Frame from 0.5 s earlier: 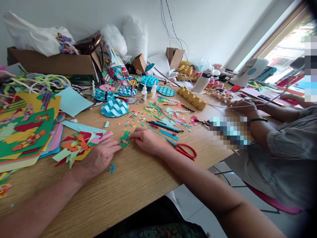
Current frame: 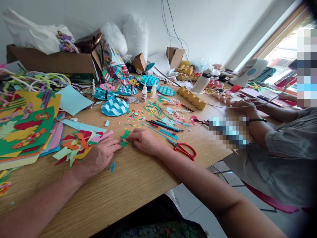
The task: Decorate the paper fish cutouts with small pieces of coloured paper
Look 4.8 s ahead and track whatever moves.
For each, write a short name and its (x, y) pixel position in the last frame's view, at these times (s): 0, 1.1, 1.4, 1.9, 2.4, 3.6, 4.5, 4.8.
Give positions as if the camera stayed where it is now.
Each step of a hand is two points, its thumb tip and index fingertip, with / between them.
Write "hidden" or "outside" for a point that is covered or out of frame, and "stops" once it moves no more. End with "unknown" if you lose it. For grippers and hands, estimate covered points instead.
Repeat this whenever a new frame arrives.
left hand: (112, 148)/(123, 147) (109, 136)/(109, 137) (95, 127)/(89, 137) (99, 122)/(96, 128) (125, 126)/(124, 125) (122, 119)/(125, 120) (117, 137)/(123, 141) (115, 139)/(120, 142)
right hand: (134, 140)/(125, 141) (132, 144)/(125, 145) (132, 142)/(128, 144) (148, 138)/(149, 142) (186, 152)/(184, 152) (170, 141)/(169, 143) (138, 111)/(137, 110) (139, 110)/(136, 110)

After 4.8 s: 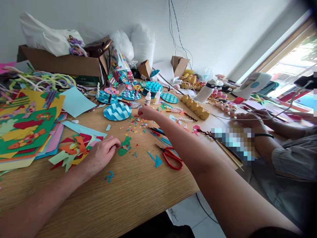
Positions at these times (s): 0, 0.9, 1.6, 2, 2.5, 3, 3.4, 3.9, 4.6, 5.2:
tiny coloured paper piece: hidden hidden hidden hidden hidden hidden (129, 122) (123, 133) (123, 136) (123, 138)
left hand: (116, 146)/(120, 149) (115, 145)/(120, 149) (115, 144)/(120, 148) (114, 144)/(119, 148) (114, 144)/(119, 148) (115, 144)/(120, 149) (119, 135)/(121, 133) (127, 136)/(125, 134) (125, 136)/(124, 137) (126, 140)/(125, 141)
right hand: (142, 117)/(139, 116) (138, 116)/(136, 117) (136, 118)/(135, 117) (138, 117)/(137, 117) (137, 118)/(136, 118) (139, 115)/(138, 116) (128, 119)/(130, 120) (123, 134)/(125, 135) (124, 136)/(125, 137) (126, 138)/(125, 139)

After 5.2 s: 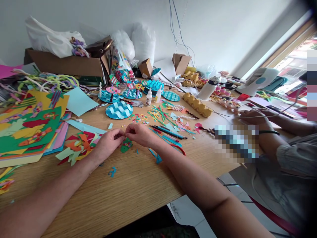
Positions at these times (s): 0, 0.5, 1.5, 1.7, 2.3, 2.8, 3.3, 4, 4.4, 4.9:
left hand: (128, 137)/(127, 138) (127, 136)/(126, 139) (118, 144)/(120, 147) (120, 144)/(121, 146) stops

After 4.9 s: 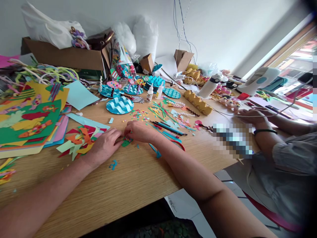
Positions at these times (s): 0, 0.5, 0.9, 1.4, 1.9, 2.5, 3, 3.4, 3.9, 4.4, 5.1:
right hand: (128, 135)/(126, 136) (128, 135)/(126, 136) (128, 135)/(126, 137) (129, 134)/(126, 135) (129, 134)/(126, 135) (128, 135)/(126, 136) (129, 134)/(127, 136) (137, 117)/(134, 119) (153, 115)/(149, 117) (154, 116)/(151, 116) (149, 116)/(147, 114)

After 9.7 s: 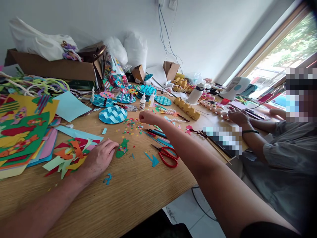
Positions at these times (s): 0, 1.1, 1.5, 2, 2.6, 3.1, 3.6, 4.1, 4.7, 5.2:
tiny yellow paper piece: hidden (125, 132) (126, 133) (126, 133) (125, 136) (123, 143) (122, 145) stops
left hand: (115, 148)/(120, 148) (123, 137)/(124, 133) (127, 135)/(127, 136) (126, 136)/(125, 138) (125, 140)/(125, 142) (119, 148)/(118, 151) stops
right hand: (142, 121)/(141, 122) (126, 135)/(126, 129) (125, 137)/(127, 132) (129, 134)/(127, 136) (129, 138)/(127, 141) (127, 144)/(125, 146) (126, 145)/(124, 146) stops

